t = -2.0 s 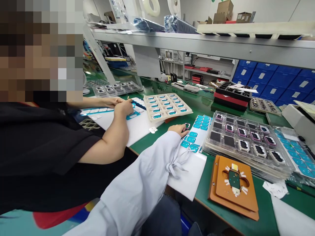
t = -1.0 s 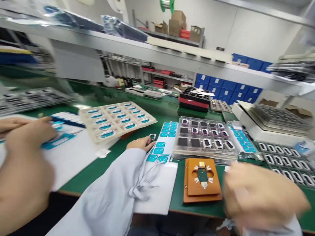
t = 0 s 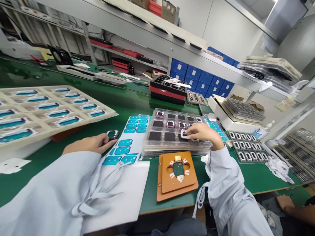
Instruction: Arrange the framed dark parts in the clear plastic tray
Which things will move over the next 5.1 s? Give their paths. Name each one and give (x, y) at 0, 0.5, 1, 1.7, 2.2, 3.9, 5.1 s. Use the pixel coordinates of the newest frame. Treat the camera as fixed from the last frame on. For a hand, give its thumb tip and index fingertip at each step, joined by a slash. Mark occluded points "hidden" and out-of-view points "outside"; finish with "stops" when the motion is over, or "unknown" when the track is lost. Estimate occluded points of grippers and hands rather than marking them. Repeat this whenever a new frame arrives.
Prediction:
purple-edged framed dark part: (112, 134) (113, 134) (112, 134) (113, 134) (112, 134) (113, 134) (120, 118)
left hand: (117, 140)/(103, 147) (116, 141)/(103, 147) (117, 139)/(102, 147) (117, 138)/(103, 147) (116, 139)/(102, 147) (116, 139)/(102, 147) (121, 130)/(115, 128)
right hand: (188, 138)/(186, 136) (192, 146)/(188, 137) (197, 135)/(195, 135) (204, 147)/(199, 136) (208, 133)/(206, 132) (196, 130)/(195, 127) (200, 119)/(200, 121)

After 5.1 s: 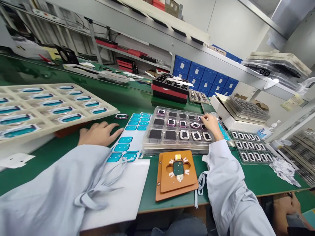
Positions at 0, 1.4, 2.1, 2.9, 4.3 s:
purple-edged framed dark part: (195, 125) (195, 125) (193, 123) (188, 121) hidden
purple-edged framed dark part: (183, 124) (183, 124) (183, 124) hidden (174, 121)
right hand: (201, 118)/(201, 120) (203, 119)/(202, 116) (190, 124)/(188, 124) (188, 122)/(188, 123) (171, 119)/(170, 115)

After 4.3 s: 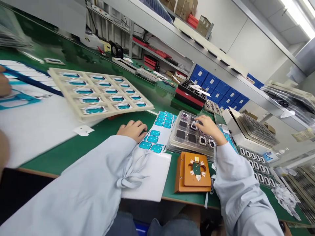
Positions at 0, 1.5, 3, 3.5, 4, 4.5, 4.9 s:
purple-edged framed dark part: (194, 126) hidden (201, 131) stops
purple-edged framed dark part: (185, 115) (181, 114) (166, 100) (166, 100) (164, 102) (161, 105) (159, 107)
left hand: (146, 132)/(145, 132) (148, 125)/(149, 126) (144, 129)/(147, 127) (166, 112)/(166, 108) (165, 102)/(159, 100) (164, 113)/(162, 113) (156, 126)/(147, 125)
right hand: (194, 124)/(192, 120) (179, 117)/(178, 116) (226, 143)/(224, 141) (223, 143)/(221, 141) (218, 143)/(216, 140) (219, 143)/(217, 141) (206, 149)/(202, 146)

